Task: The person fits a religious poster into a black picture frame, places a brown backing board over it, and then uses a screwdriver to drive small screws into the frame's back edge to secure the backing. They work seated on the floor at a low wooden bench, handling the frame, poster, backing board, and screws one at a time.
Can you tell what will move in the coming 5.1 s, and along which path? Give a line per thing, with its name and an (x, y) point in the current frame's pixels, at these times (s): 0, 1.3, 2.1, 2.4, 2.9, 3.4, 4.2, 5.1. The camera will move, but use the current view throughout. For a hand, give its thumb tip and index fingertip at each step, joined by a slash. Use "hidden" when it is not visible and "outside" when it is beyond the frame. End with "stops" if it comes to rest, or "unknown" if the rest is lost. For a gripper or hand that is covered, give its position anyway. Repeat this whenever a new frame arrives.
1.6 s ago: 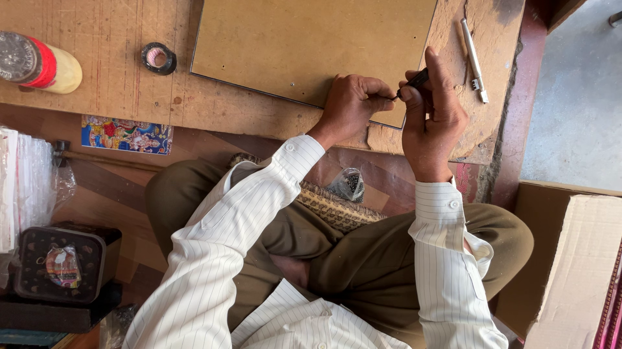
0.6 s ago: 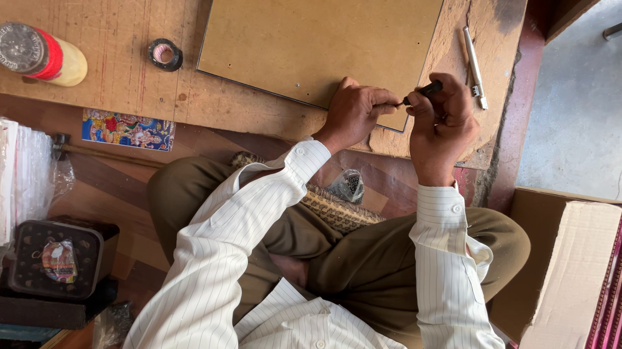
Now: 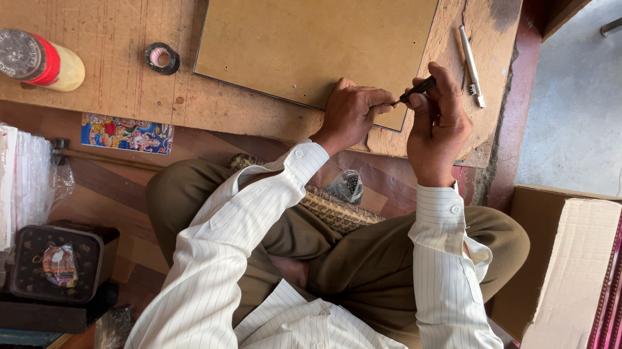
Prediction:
black-handled screwdriver: (412, 92) (411, 95) (410, 93) (413, 94) (411, 94) (412, 98) (410, 96) (464, 100)
left hand: (390, 105)/(393, 102) (392, 109)/(390, 107) (394, 108)/(389, 107) (395, 107)/(391, 109) (397, 110)/(393, 109) (395, 109)/(393, 107) (396, 110)/(391, 110) (379, 96)/(385, 79)
right hand: (419, 93)/(432, 68) (410, 90)/(423, 80) (417, 95)/(424, 74) (409, 86)/(427, 78) (409, 92)/(426, 73) (408, 88)/(424, 85) (413, 88)/(424, 81) (473, 85)/(493, 68)

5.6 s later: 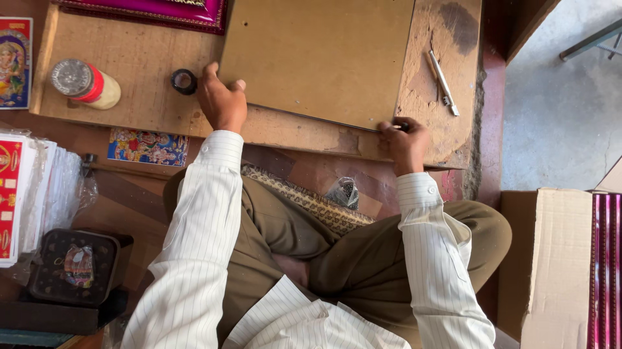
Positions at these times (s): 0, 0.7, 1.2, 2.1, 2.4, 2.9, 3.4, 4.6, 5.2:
picture frame with brown backing board: (316, 54) (343, 72) (336, 53) (332, 41) (331, 43) (341, 41) (335, 44) stops
black-handled screwdriver: (397, 127) hidden hidden hidden hidden hidden (329, 120) (333, 110) (330, 105)
left hand: (242, 81)/(216, 65) (289, 122)/(275, 113) (295, 120)/(279, 110) (302, 110)/(276, 91) (300, 107)/(275, 90) (302, 106)/(279, 92) (302, 117)/(287, 109) (306, 117)/(287, 105) (302, 117)/(285, 104)
right hand: (385, 122)/(391, 119) (351, 185)/(355, 186) (352, 191)/(355, 187) (342, 159)/(344, 153) (348, 152)/(349, 146) (342, 142)/(342, 134) (317, 123)/(316, 117) (321, 117)/(321, 112) (315, 112)/(318, 112)

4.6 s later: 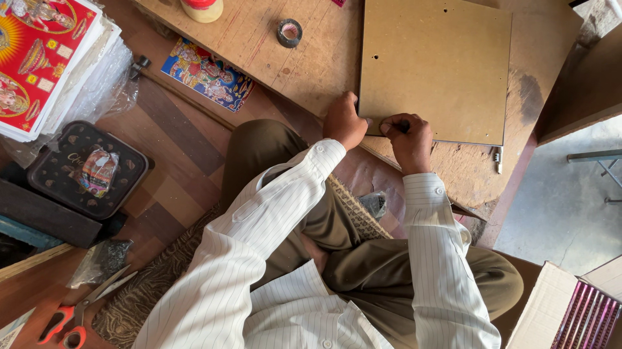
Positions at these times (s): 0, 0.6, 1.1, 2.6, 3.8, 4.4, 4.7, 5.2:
black-handled screwdriver: (399, 126) (400, 120) (400, 121) (413, 122) (406, 106) stops
left hand: (369, 120)/(355, 101) (366, 119)/(354, 99) (363, 119)/(354, 100) (370, 120)/(375, 118) (395, 122)/(395, 115) (393, 122)/(392, 117) (398, 120)/(395, 116) (395, 121)/(389, 118)
right hand: (385, 127)/(387, 123) (383, 120)/(385, 121) (382, 123)/(384, 122) (419, 120)/(436, 96) (410, 107)/(425, 81) (411, 106)/(424, 85) (402, 100)/(422, 92) (406, 99)/(421, 86)

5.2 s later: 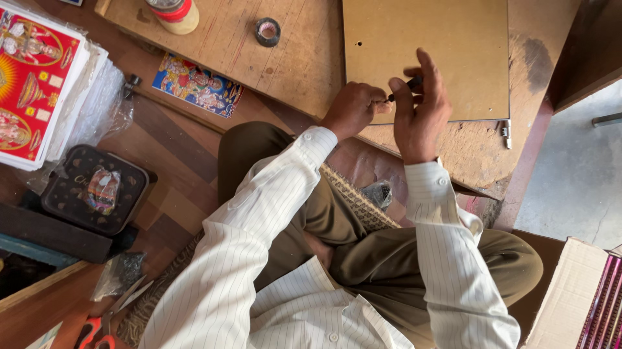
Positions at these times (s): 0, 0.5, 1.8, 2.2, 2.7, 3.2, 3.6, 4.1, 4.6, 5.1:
left hand: (390, 106)/(383, 104) (391, 102)/(387, 96) (390, 104)/(386, 98) (389, 106)/(382, 100) (388, 106)/(381, 101) (386, 104)/(377, 102) (386, 108)/(379, 102) (380, 103)/(374, 104) (386, 107)/(379, 104) (376, 82)/(375, 78)
right hand: (395, 82)/(409, 67) (396, 82)/(408, 61) (393, 80)/(406, 79) (400, 85)/(408, 78) (401, 85)/(405, 75) (398, 87)/(402, 72) (396, 90)/(403, 83) (395, 91)/(400, 70) (397, 90)/(402, 84) (396, 91)/(403, 87)

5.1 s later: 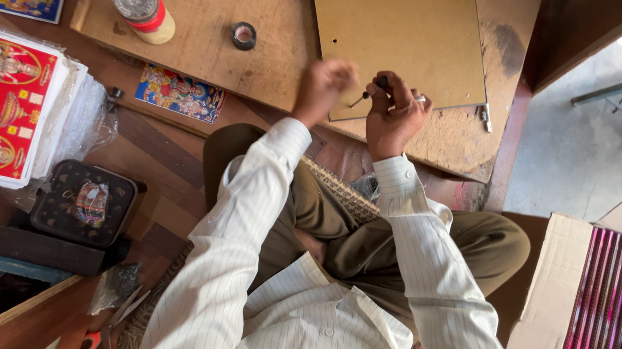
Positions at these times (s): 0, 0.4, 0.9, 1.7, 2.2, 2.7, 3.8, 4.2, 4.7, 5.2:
picture frame with brown backing board: (400, 48) (400, 46) (399, 49) (369, 73) (374, 72) (384, 53) (395, 59) stops
black-handled screwdriver: (369, 91) (387, 101) (390, 141) (394, 198) (394, 198) (394, 198) (394, 198) (394, 198) (381, 175) (459, 152)
left hand: (354, 77)/(353, 73) (327, 58)/(318, 59) (331, 57)/(324, 60) (354, 115)/(356, 121) (340, 105)/(341, 113) (355, 111)/(356, 117) (380, 162)/(383, 159) (377, 133)/(377, 133) (368, 114)/(370, 110) (367, 113)/(370, 109)
right hand: (372, 84)/(378, 79) (379, 93)/(379, 104) (390, 134)/(395, 127) (433, 118)/(434, 108) (384, 189)/(387, 188) (369, 185)/(368, 184) (389, 165)/(385, 167) (384, 172)/(387, 169) (381, 189)/(388, 185) (423, 157)/(430, 149)

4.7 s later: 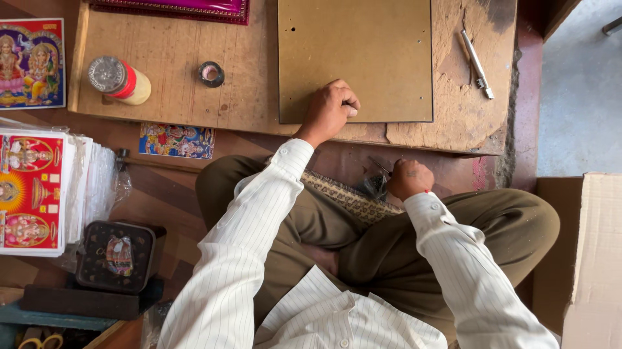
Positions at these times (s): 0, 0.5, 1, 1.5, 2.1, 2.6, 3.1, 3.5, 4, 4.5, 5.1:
picture frame with brown backing board: (355, 54) (355, 54) (355, 54) (355, 54) (355, 54) (355, 65) stops
black-handled screwdriver: (383, 170) (426, 143) (390, 94) (383, 83) (366, 80) (376, 77) (377, 79) (378, 77) (377, 78) (377, 82) (366, 82)
left hand: (354, 112)/(355, 107) (353, 111)/(354, 107) (356, 107)/(355, 106) (356, 108)/(356, 107) (354, 111)/(359, 110) (370, 110)/(369, 104) stops
right hand: (393, 181)/(400, 175) (412, 147)/(418, 136) (388, 96)/(399, 70) (389, 92)/(407, 61) (389, 92)/(394, 59) (389, 89)/(396, 64) (387, 91)/(390, 67) (386, 89)/(388, 67) (381, 89)/(385, 70) (375, 94)/(387, 76) (379, 93)/(385, 65)

